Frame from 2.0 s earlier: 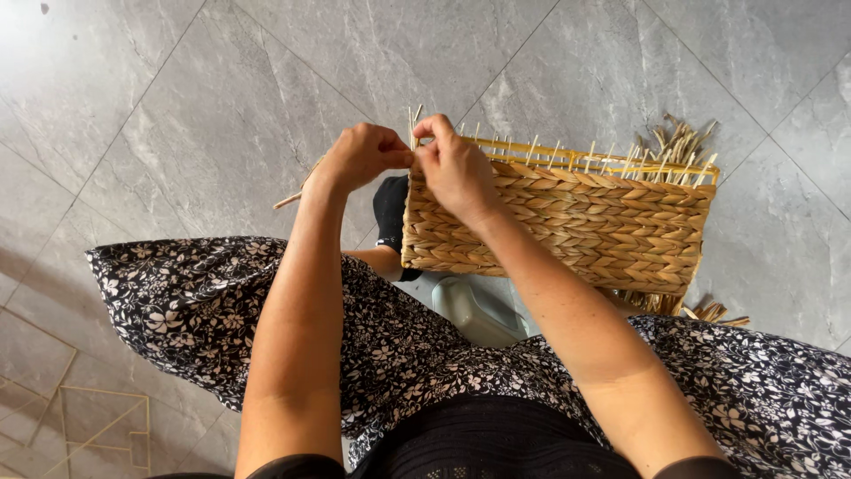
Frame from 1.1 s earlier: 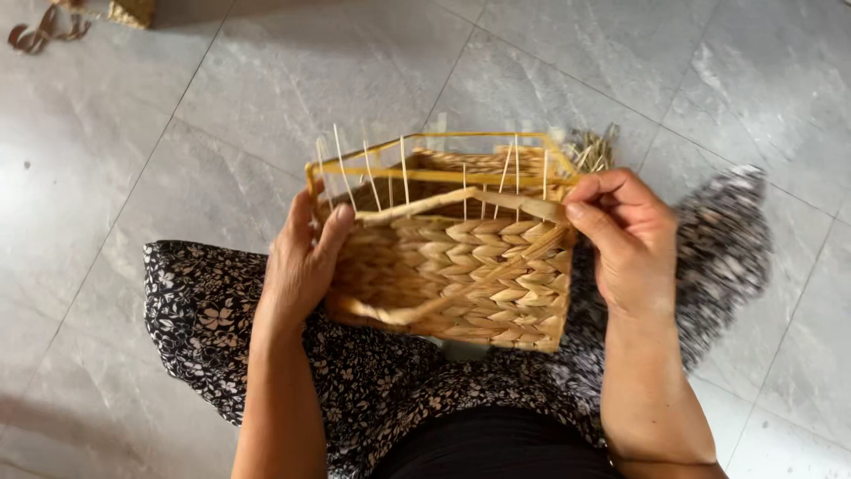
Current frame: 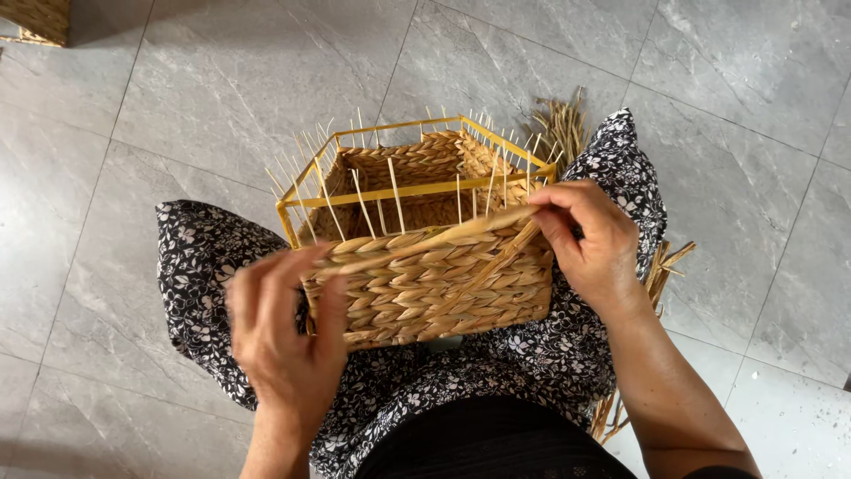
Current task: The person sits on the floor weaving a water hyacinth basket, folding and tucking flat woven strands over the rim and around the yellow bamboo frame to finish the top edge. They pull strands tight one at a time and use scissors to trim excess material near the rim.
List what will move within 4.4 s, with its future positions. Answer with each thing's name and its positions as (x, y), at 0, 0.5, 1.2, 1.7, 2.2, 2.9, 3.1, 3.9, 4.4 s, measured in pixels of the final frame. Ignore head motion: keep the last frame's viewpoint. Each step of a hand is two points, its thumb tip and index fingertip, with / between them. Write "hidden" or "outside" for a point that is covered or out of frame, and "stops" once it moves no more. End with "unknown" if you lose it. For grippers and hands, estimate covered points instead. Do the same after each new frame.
water hyacinth strand: (425, 245) (526, 183) (477, 231) (443, 248) (430, 259) (449, 253) (431, 252) (453, 264) (467, 271)
water hyacinth strand: (465, 290) (473, 287) (483, 283) (513, 263) (516, 279) (421, 250) (307, 196) (437, 310) (325, 293)
left hand: (347, 270)/(329, 244) (538, 211)/(527, 199) (453, 240)/(445, 236) (493, 286)/(485, 258) (489, 338)/(511, 294) (400, 278)/(424, 251) (477, 368)/(469, 329) (526, 274)/(544, 240) (420, 249)/(415, 248)
right hand: (533, 208)/(540, 192) (566, 198)/(569, 186) (536, 201)/(543, 198) (535, 199)/(540, 192) (553, 194)/(547, 181) (528, 230)/(515, 209) (515, 217)/(516, 201) (517, 206)/(512, 196) (514, 201)/(520, 198)

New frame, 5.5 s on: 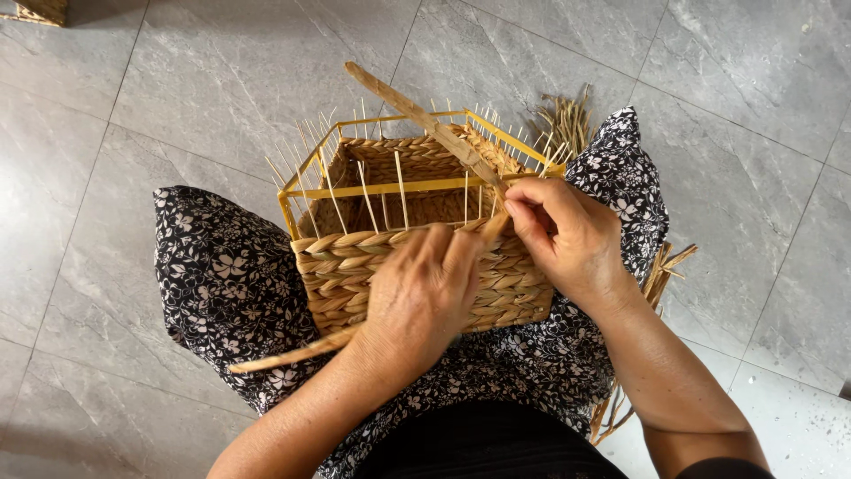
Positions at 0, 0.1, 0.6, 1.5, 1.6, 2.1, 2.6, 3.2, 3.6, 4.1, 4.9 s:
water hyacinth strand: (339, 341) (494, 237) (276, 356) (276, 356) (276, 356) (276, 356) (276, 356) (276, 356) (481, 251) (430, 265) (354, 285)
water hyacinth strand: (428, 124) (441, 122) (521, 173) (459, 158) (454, 157) (463, 182) (454, 223) (434, 247) (577, 190) (579, 189) (592, 198)
left hand: (475, 246)/(468, 240) (490, 247)/(472, 239) (519, 175)/(514, 163) (498, 202)/(483, 185) (480, 203)/(466, 197) (464, 200)/(450, 185) (441, 265)/(431, 272) (414, 285)/(409, 295) (505, 279)/(470, 236) (456, 225)/(473, 215) (481, 193)/(476, 190)
right hand: (511, 200)/(518, 188) (510, 204)/(515, 192) (532, 190)/(534, 189) (491, 165)/(483, 166) (488, 158)/(481, 155) (486, 177)/(470, 174) (542, 79)/(543, 73) (498, 221)/(498, 198) (558, 195)/(556, 184) (558, 192)/(553, 184) (509, 149)/(495, 146)

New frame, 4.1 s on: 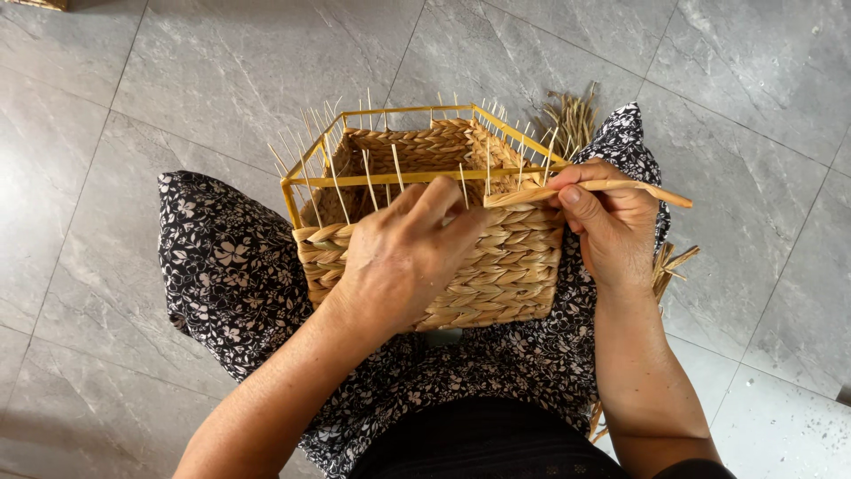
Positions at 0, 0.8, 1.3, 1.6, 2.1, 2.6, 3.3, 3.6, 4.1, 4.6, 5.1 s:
water hyacinth strand: (435, 261) (358, 279) (340, 304) (339, 300) hidden hidden (527, 110) (590, 104) (509, 201) (473, 178) (575, 202)
left hand: (463, 221)/(481, 211) (490, 189)/(485, 186) (470, 220)/(475, 201) (471, 224)/(478, 194) (462, 219)/(470, 195) (481, 210)/(487, 169) (501, 201)/(490, 208) (506, 193)/(502, 192) (497, 224)/(501, 204) (477, 220)/(469, 206) (474, 212)/(502, 196)
right hand: (567, 190)/(562, 182) (518, 145)/(504, 142) (479, 182)/(470, 182) (485, 193)/(481, 195) (492, 172)/(481, 174) (489, 168)/(480, 167) (571, 92)/(560, 79) (665, 33)/(654, 20) (527, 212)/(528, 189) (470, 163)/(480, 167) (647, 219)/(642, 212)

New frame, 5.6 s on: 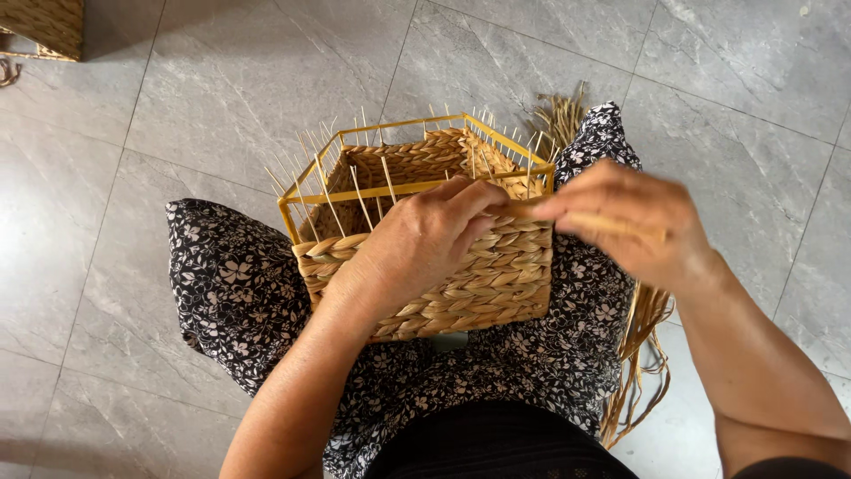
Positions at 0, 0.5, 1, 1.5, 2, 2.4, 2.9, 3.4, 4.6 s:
metal scissors: hidden hidden hidden hidden hidden hidden hidden (689, 332) (549, 255)
water hyacinth strand: (600, 220) (647, 243) (553, 235) (582, 231) stops
water hyacinth strand: (585, 220) (561, 150) (570, 203) (560, 197) stops
left hand: (491, 221)/(494, 204) (481, 180)/(478, 182) (516, 178)/(525, 173) (532, 178)/(538, 153) (339, 109)/(353, 95) (288, 111)/(304, 110) (316, 119)/(320, 116) (465, 155)/(450, 156) (443, 185)/(422, 173)
right hand: (545, 225)/(532, 209) (505, 199)/(509, 194) (608, 179)/(610, 174) (626, 244)/(635, 240) (591, 238)/(593, 228) (556, 253)/(560, 240) (563, 260)/(564, 242) (676, 349)/(707, 291) (553, 321)/(563, 249)

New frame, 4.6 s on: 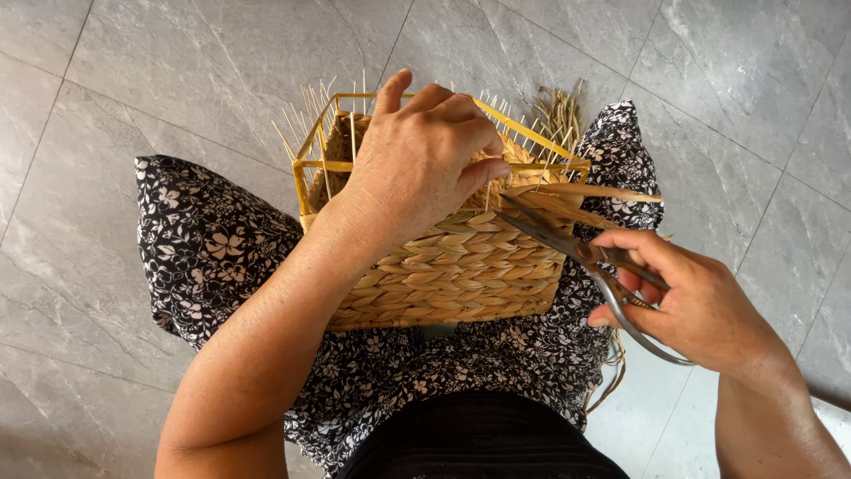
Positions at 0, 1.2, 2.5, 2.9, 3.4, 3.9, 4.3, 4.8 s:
woven basket with yellow frame: (439, 226) (432, 227) (436, 225) (428, 233) (429, 232) (426, 222) stops
metal scissors: (585, 253) (535, 238) (529, 284) (505, 225) (500, 221) (512, 306) (428, 294) (405, 291)
left hand: (500, 170)/(478, 154) (435, 151)/(405, 127) (377, 60)/(347, 62) (393, 154)/(379, 138) (414, 141)/(397, 130) (341, 192)/(357, 188) (374, 259)/(384, 208) (365, 238)/(382, 209)
right hand: (586, 320)/(599, 248) (531, 301)/(541, 225) (548, 313)/(539, 270) (505, 293)/(521, 219) (498, 270)/(504, 208) (501, 299)/(501, 270) (465, 294)/(437, 264) (455, 266)/(423, 254)

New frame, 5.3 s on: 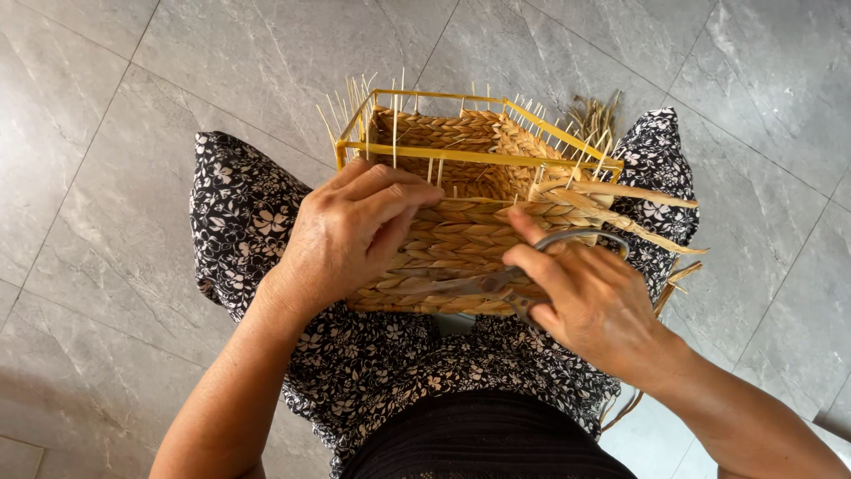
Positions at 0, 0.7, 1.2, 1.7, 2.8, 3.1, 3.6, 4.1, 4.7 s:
woven basket with yellow frame: (472, 210) (480, 190) (485, 196) (497, 191) (510, 178) (509, 185) (516, 180) (501, 184) (523, 180)
metal scissors: (492, 283) (482, 262) (632, 260) hidden hidden hidden hidden hidden hidden
water hyacinth strand: (636, 230) (636, 230) (636, 230) (636, 230) (631, 219) (672, 219) (663, 133) (660, 163) (658, 192)
water hyacinth strand: (636, 193) (636, 193) (636, 193) (636, 193) (631, 192) (630, 202) (665, 179) (705, 153) (638, 223)
left hand: (410, 206)/(430, 192) (447, 177)/(470, 163) (501, 174)/(519, 162) (521, 186)/(521, 190) (593, 160)/(586, 147) (601, 179)/(606, 154) (603, 174)/(607, 161) (598, 171)/(605, 160) (605, 150)/(603, 136)
right hand: (531, 295)/(522, 259) (527, 278)/(511, 231) (621, 279)/(650, 234) (617, 291)/(620, 291) (655, 234)/(675, 212) (702, 224)/(702, 215) (642, 170)/(635, 138) (638, 208)/(652, 184) (684, 196)/(687, 183)

